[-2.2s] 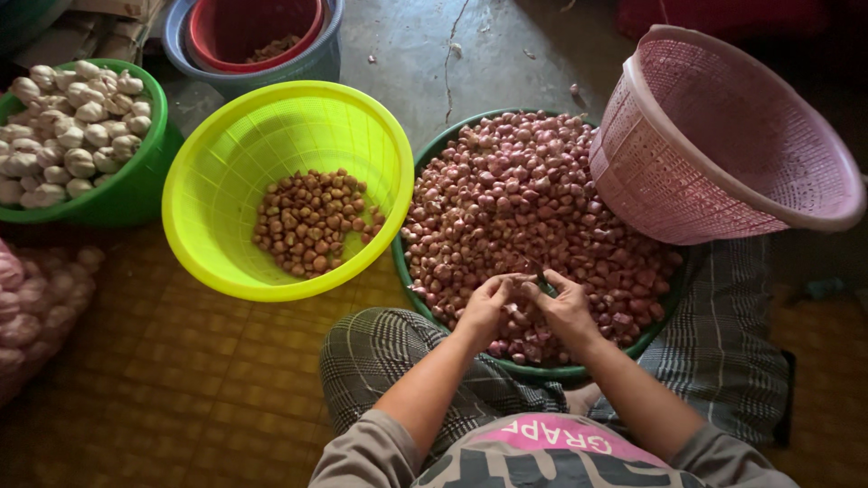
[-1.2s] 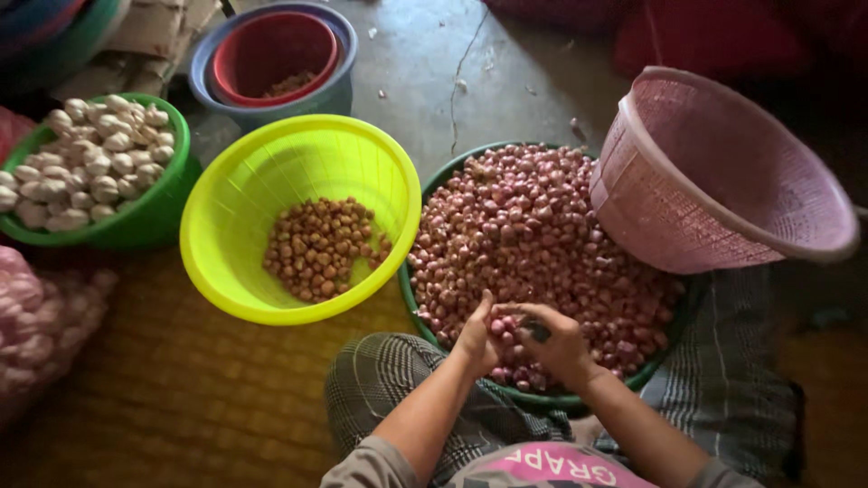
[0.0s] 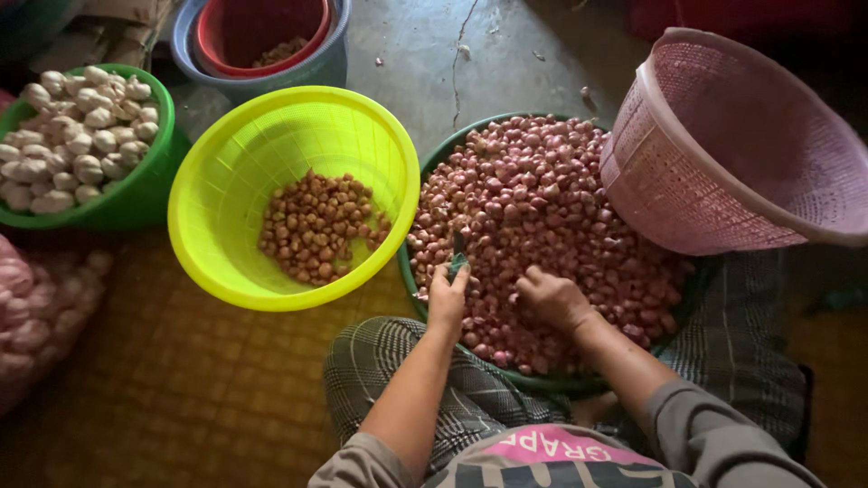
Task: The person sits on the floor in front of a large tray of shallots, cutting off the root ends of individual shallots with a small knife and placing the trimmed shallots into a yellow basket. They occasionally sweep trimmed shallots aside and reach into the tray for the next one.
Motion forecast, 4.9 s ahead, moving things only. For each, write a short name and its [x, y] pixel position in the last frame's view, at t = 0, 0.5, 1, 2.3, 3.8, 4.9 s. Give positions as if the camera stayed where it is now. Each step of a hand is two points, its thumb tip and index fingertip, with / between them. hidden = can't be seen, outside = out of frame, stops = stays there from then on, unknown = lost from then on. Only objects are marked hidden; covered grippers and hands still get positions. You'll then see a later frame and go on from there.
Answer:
small green-handled knife: [457, 258] [505, 281] [527, 287] [479, 263] [455, 260] [465, 263]
handful of shallot skins: [519, 291] [566, 276] [552, 277] [754, 129] hidden hidden
left hand: [467, 263]/[466, 265] [527, 293]/[523, 285] [547, 298]/[543, 290] [505, 276]/[500, 271] [479, 265]/[471, 273] [489, 272]/[484, 275]
right hand: [515, 290]/[517, 280] [568, 263]/[555, 267] [546, 261]/[542, 273] [746, 117]/[746, 118] [492, 331]/[477, 317] [564, 300]/[559, 292]

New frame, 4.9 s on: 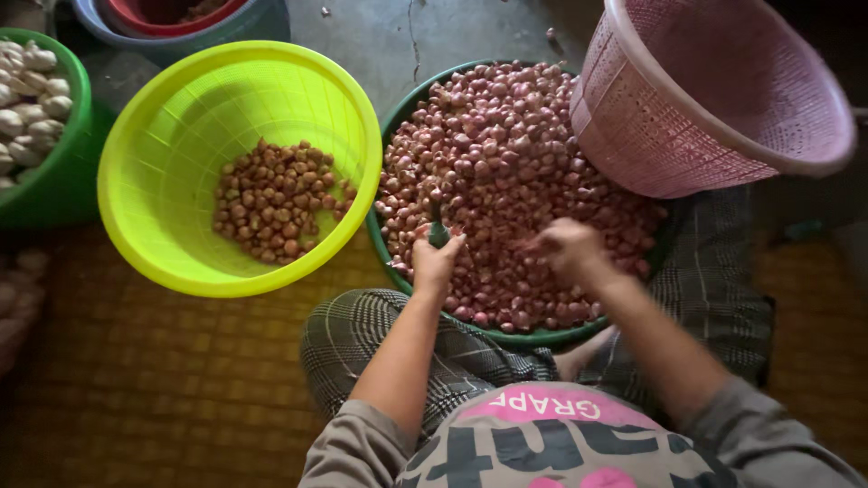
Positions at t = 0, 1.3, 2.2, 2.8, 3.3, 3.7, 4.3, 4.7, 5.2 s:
small green-handled knife: [437, 226] [455, 232] [493, 256] [491, 252] [479, 231] [531, 227] [522, 240] [530, 237] hidden
handful of shallot skins: [532, 247] [534, 282] [573, 248] [677, 182] hidden hidden hidden hidden hidden
left hand: [463, 234]/[457, 237] [481, 240]/[474, 239] [489, 269]/[488, 250] [511, 270]/[501, 242] [504, 235]/[497, 233] [516, 253]/[516, 226] [504, 247]/[503, 245] stops
right hand: [539, 255]/[534, 248] [531, 287]/[529, 281] [572, 248]/[570, 244] [687, 188]/[674, 179] [558, 211]/[568, 180] [539, 215]/[530, 212] [532, 258]/[518, 238] [542, 247]/[525, 237] [528, 259]/[517, 249]

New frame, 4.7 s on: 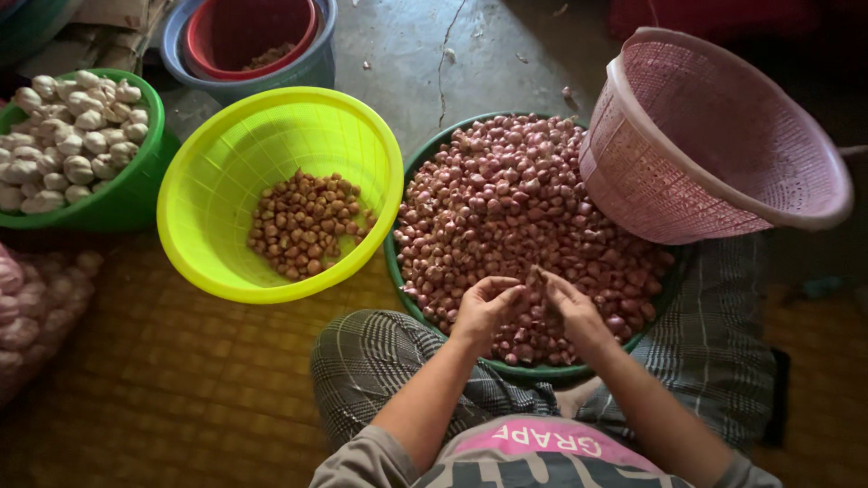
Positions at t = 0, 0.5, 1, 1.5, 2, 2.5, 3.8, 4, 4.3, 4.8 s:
small green-handled knife: [540, 277] hidden hidden hidden [535, 299] [529, 295] [544, 296] [550, 298] [550, 289] [533, 300]
right hand: [551, 286]/[536, 276] [538, 297]/[527, 288] [540, 299]/[529, 285] [541, 297]/[532, 285] [533, 309]/[526, 288] [536, 303]/[526, 285] [527, 298]/[524, 293] [530, 303]/[532, 295] [536, 293]/[532, 284] [525, 303]/[520, 293]

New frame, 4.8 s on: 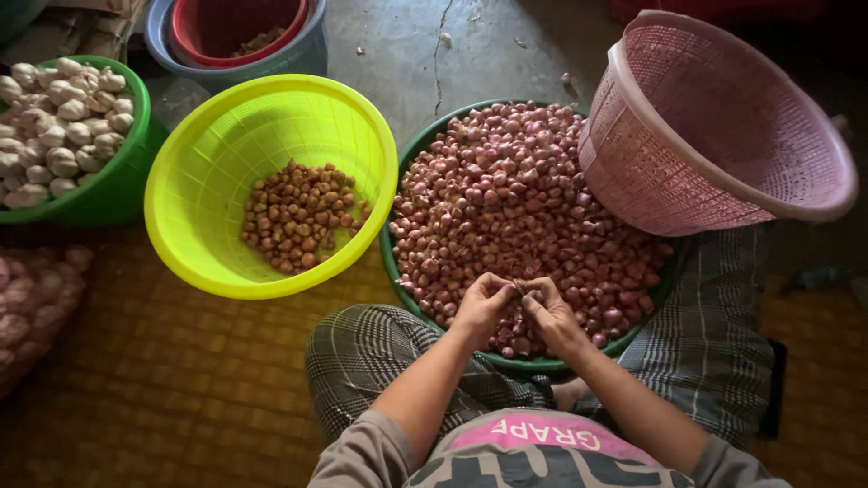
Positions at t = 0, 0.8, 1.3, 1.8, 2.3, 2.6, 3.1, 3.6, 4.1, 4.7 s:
small green-handled knife: [530, 291] [557, 284] [558, 279] [427, 247] [441, 250] [441, 245] [448, 252] [454, 250] [455, 250] [475, 260]
left hand: [513, 282]/[512, 282] [513, 281]/[518, 275] [435, 228]/[409, 203] [454, 247]/[433, 238] [464, 251]/[441, 240] [462, 249]/[440, 236] [467, 257]/[448, 240] [474, 256]/[455, 242] [474, 258]/[459, 257] [474, 277]/[466, 266]
right hand: [523, 294]/[518, 284] [538, 290]/[539, 269] [541, 278]/[540, 265] [523, 334]/[507, 309] [501, 239]/[495, 226] [495, 281]/[488, 260] [499, 224]/[486, 210] [539, 336]/[517, 323] [508, 230]/[507, 192] [507, 248]/[506, 216]

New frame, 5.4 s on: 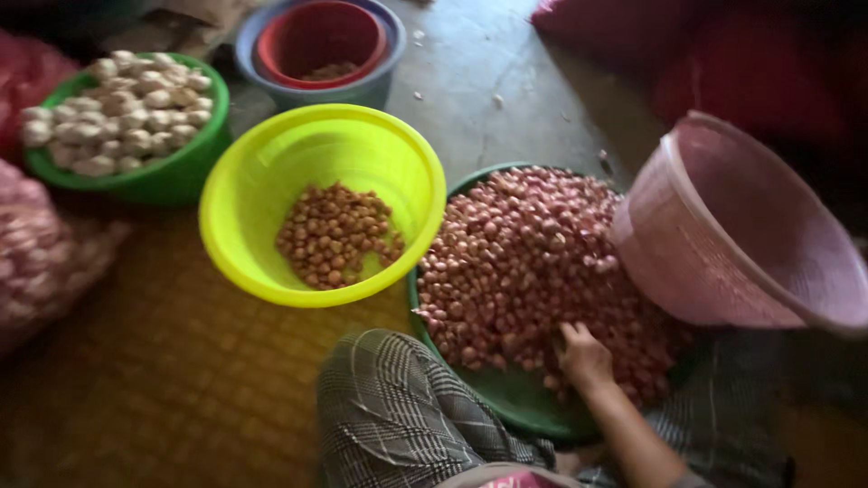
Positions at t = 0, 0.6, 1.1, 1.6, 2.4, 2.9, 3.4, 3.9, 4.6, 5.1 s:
small green-handled knife: [559, 335] [559, 339] [559, 344] [561, 347] [571, 334] [578, 323] [566, 335] [559, 330] [547, 346] [561, 346]
left hand: outside/[481, 473] outside outside outside outside [521, 430]/[523, 396] [538, 338]/[538, 322] [534, 327]/[532, 317] [531, 336]/[528, 325] [537, 341]/[540, 327]
right hand: [551, 343]/[559, 322] [550, 338]/[554, 323] [551, 346]/[556, 332] [554, 349]/[558, 334] [508, 354]/[508, 338] [562, 319]/[552, 308] [542, 329]/[541, 323] [545, 327]/[548, 313] [542, 346]/[534, 332] [549, 339]/[547, 345]

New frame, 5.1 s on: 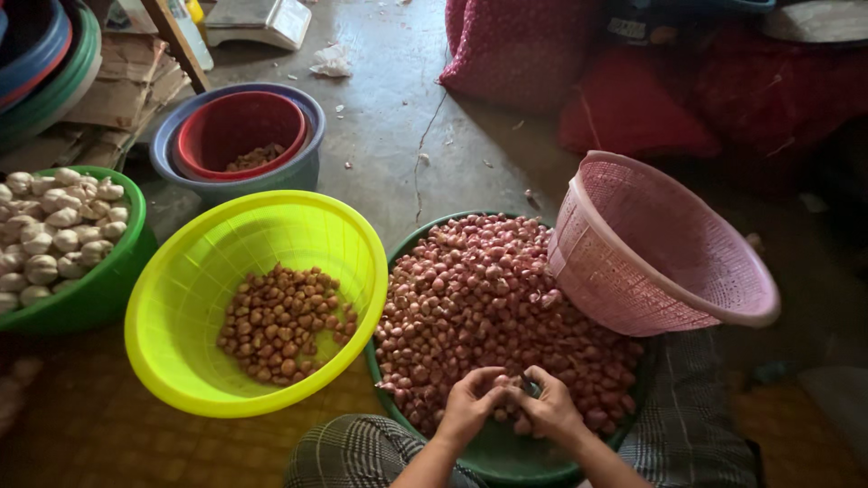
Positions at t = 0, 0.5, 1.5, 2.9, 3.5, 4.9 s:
right hand: [513, 381]/[513, 387] [507, 385]/[508, 389] [497, 401]/[500, 389] [516, 390]/[512, 386] stops

